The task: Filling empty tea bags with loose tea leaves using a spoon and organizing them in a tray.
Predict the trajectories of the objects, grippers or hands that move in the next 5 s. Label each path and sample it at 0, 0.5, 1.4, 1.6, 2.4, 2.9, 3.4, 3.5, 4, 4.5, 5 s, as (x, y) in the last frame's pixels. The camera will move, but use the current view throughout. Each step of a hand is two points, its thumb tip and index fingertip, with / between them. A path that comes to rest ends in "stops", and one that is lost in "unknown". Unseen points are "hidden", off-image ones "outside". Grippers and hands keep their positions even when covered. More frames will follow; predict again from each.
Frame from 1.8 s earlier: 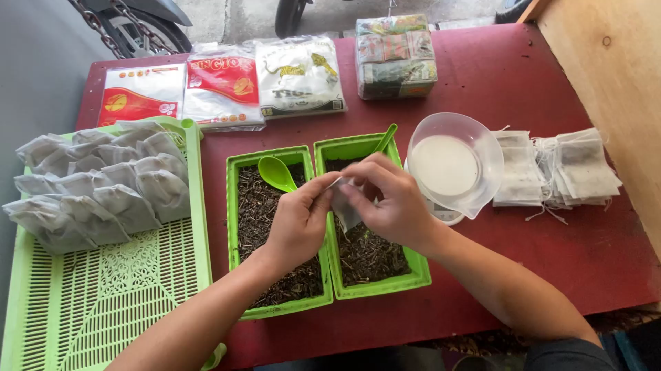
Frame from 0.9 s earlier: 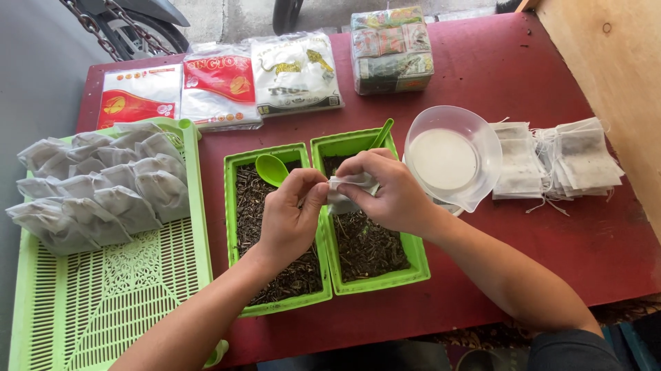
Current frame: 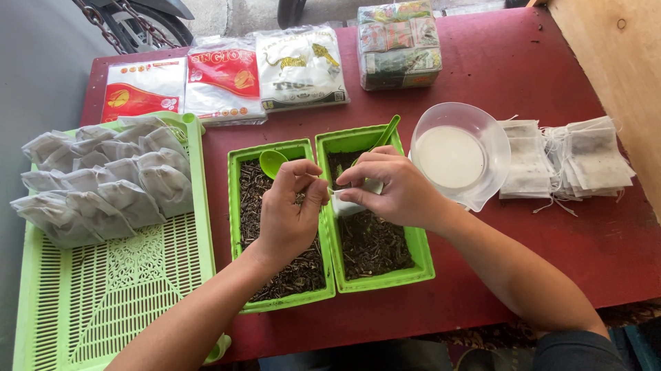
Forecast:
filled white tea bag: (350, 200) (356, 200) (355, 199) (353, 202) (354, 192) (353, 201) (352, 203) (351, 202) (350, 200) (343, 187) (352, 198)
left hand: (322, 180)/(318, 172) (320, 182)/(317, 181) (346, 190)/(340, 202) (342, 190)/(330, 208) (311, 167)/(318, 185) (353, 201)/(352, 191) (366, 215)/(357, 208) (359, 204)/(357, 207) (358, 208)/(358, 205) (358, 206)/(352, 194) (361, 219)/(356, 208)
right hand: (340, 193)/(339, 185) (343, 193)/(341, 190) (346, 186)/(344, 189) (345, 189)/(343, 192) (347, 171)/(343, 172) (345, 176)/(342, 173) (345, 178)/(344, 174) (345, 178)/(343, 175) (343, 179)/(340, 174) (346, 183)/(349, 183) (347, 179)/(339, 151)

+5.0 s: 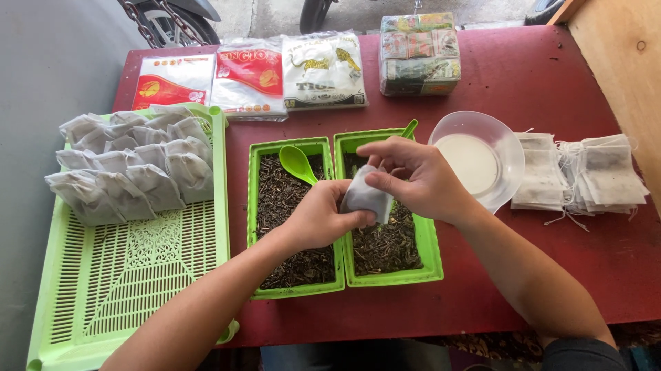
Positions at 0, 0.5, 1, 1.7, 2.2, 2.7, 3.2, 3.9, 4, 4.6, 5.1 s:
filled white tea bag: (368, 195) (350, 192) (166, 207) (184, 185) (181, 178) (188, 176) (193, 174) (191, 174) (189, 180) stops
left hand: (375, 216)/(371, 207) (342, 160)/(340, 180) (133, 179)/(150, 194) (191, 211)/(182, 201) (208, 214)/(196, 202) (202, 218)/(196, 216) (199, 222)/(198, 214) (200, 221)/(203, 207) (200, 222)/(203, 209) (239, 212)/(224, 174) (428, 201)/(440, 197)
right hand: (366, 175)/(359, 148) (350, 185)/(344, 157) (165, 187)/(166, 180) (190, 174)/(181, 164) (196, 193)/(183, 171) (207, 210)/(209, 207) (207, 212)/(208, 211) (207, 213)/(209, 209) (207, 213)/(208, 208) (235, 197)/(238, 190) (440, 207)/(451, 208)

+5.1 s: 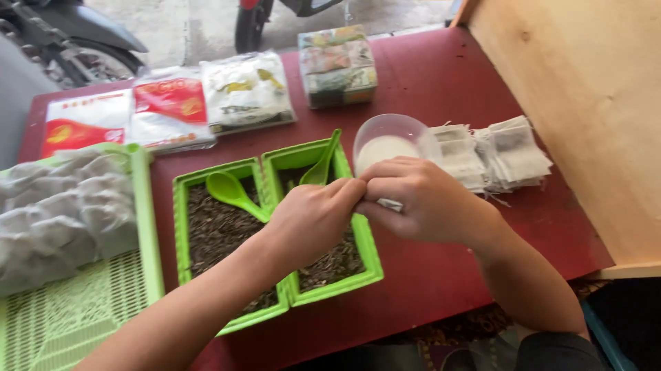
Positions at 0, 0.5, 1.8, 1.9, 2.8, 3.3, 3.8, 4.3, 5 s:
empty white drawstring tea bag: hidden hidden hidden hidden (454, 141) (460, 150) (464, 139) (284, 204) (256, 221)
left hand: (350, 202)/(361, 196) (460, 165)/(467, 153) (440, 165)/(455, 152) (439, 165)/(455, 150) (439, 155)/(463, 137) (448, 162)/(469, 136) (460, 142)/(475, 101) (296, 199)/(291, 183) (246, 207)/(261, 227)
right hand: (358, 206)/(368, 205) (457, 142)/(479, 162) (456, 185)/(452, 168) (457, 185)/(454, 170) (462, 184)/(453, 167) (458, 160)/(461, 156) (465, 124)/(461, 120) (274, 187)/(273, 162) (258, 211)/(254, 198)

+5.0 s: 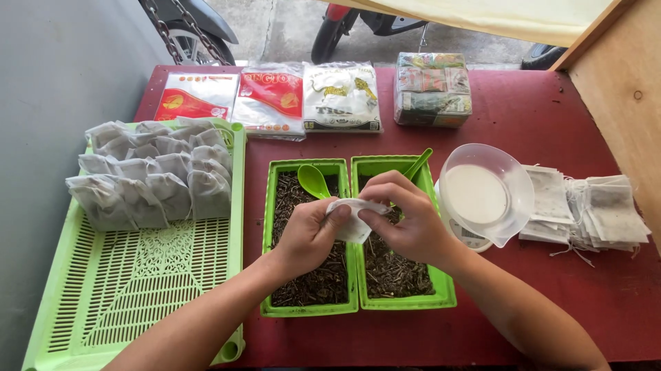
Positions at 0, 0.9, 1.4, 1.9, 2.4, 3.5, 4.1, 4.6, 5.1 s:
empty white drawstring tea bag: (353, 218) (356, 227) (356, 228) (357, 233) (355, 234) (350, 236) (348, 237) (349, 233) (352, 232)
left hand: (348, 204)/(352, 226) (352, 217)/(357, 224) (350, 215)/(346, 214) (355, 219)/(348, 218) (357, 219)/(351, 218) (353, 218)/(353, 222) (351, 214)/(348, 223) stops
right hand: (358, 210)/(359, 197) (361, 215)/(359, 205) (366, 211)/(363, 207) (357, 222)/(358, 213) stops

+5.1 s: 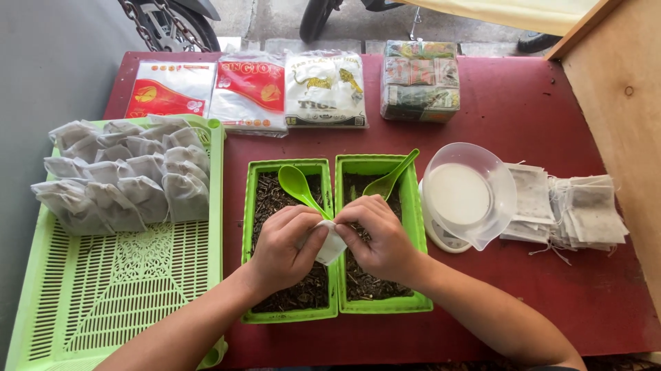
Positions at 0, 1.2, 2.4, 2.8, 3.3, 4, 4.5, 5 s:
empty white drawstring tea bag: (330, 243) (324, 246) (321, 231) (322, 225) (325, 229) (316, 228) (326, 229) (335, 230)
left hand: (325, 226)/(326, 227) (316, 226)/(323, 228) (331, 237)/(323, 242) (330, 234)/(332, 238) (328, 232)/(326, 240) (325, 230)/(321, 241) (330, 241)/(315, 180) (340, 253)/(332, 204)
right hand: (336, 224)/(335, 223) (339, 233)/(335, 227) (337, 233)/(334, 238) (338, 231)/(333, 236) (338, 233)/(333, 237) (333, 266)/(326, 232) (340, 247)/(346, 257) (334, 259)/(352, 248)

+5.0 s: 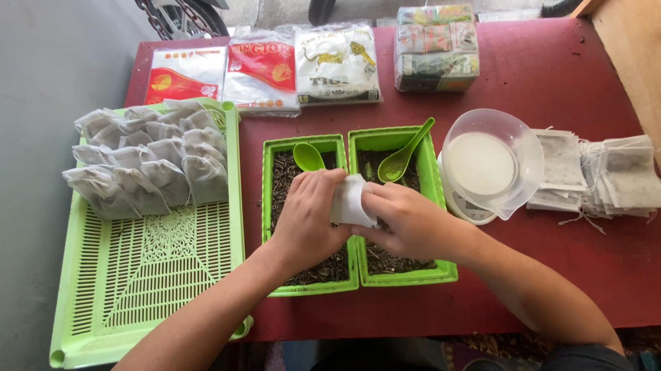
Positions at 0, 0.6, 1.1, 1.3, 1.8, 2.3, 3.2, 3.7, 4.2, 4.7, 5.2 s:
empty white drawstring tea bag: (351, 202) (366, 194) (352, 195) (354, 196) (351, 194) (356, 199) stops
translucent green plastic spoon: (404, 155) (404, 155) (404, 155) (404, 155) (395, 160) (396, 133) (396, 133) (396, 133) (396, 133) (397, 157) (397, 166)
left hand: (358, 227)/(347, 176) (377, 209)/(370, 186) (371, 200)/(360, 185) (364, 197)/(355, 184) (364, 196)/(357, 184) (363, 199)/(364, 179) (356, 189)/(349, 180) (365, 201)/(360, 185) (371, 202)/(363, 191) (361, 203)/(361, 177) (357, 204)/(360, 179)
right hand: (351, 231)/(369, 219) (374, 208)/(382, 203) (366, 208)/(361, 208) (382, 192)/(376, 190) (406, 157)/(408, 146) (377, 206)/(364, 191) (377, 196)/(369, 188) (357, 253)/(351, 197) (357, 234)/(349, 209) (412, 144)/(416, 148) (409, 151)/(412, 149)

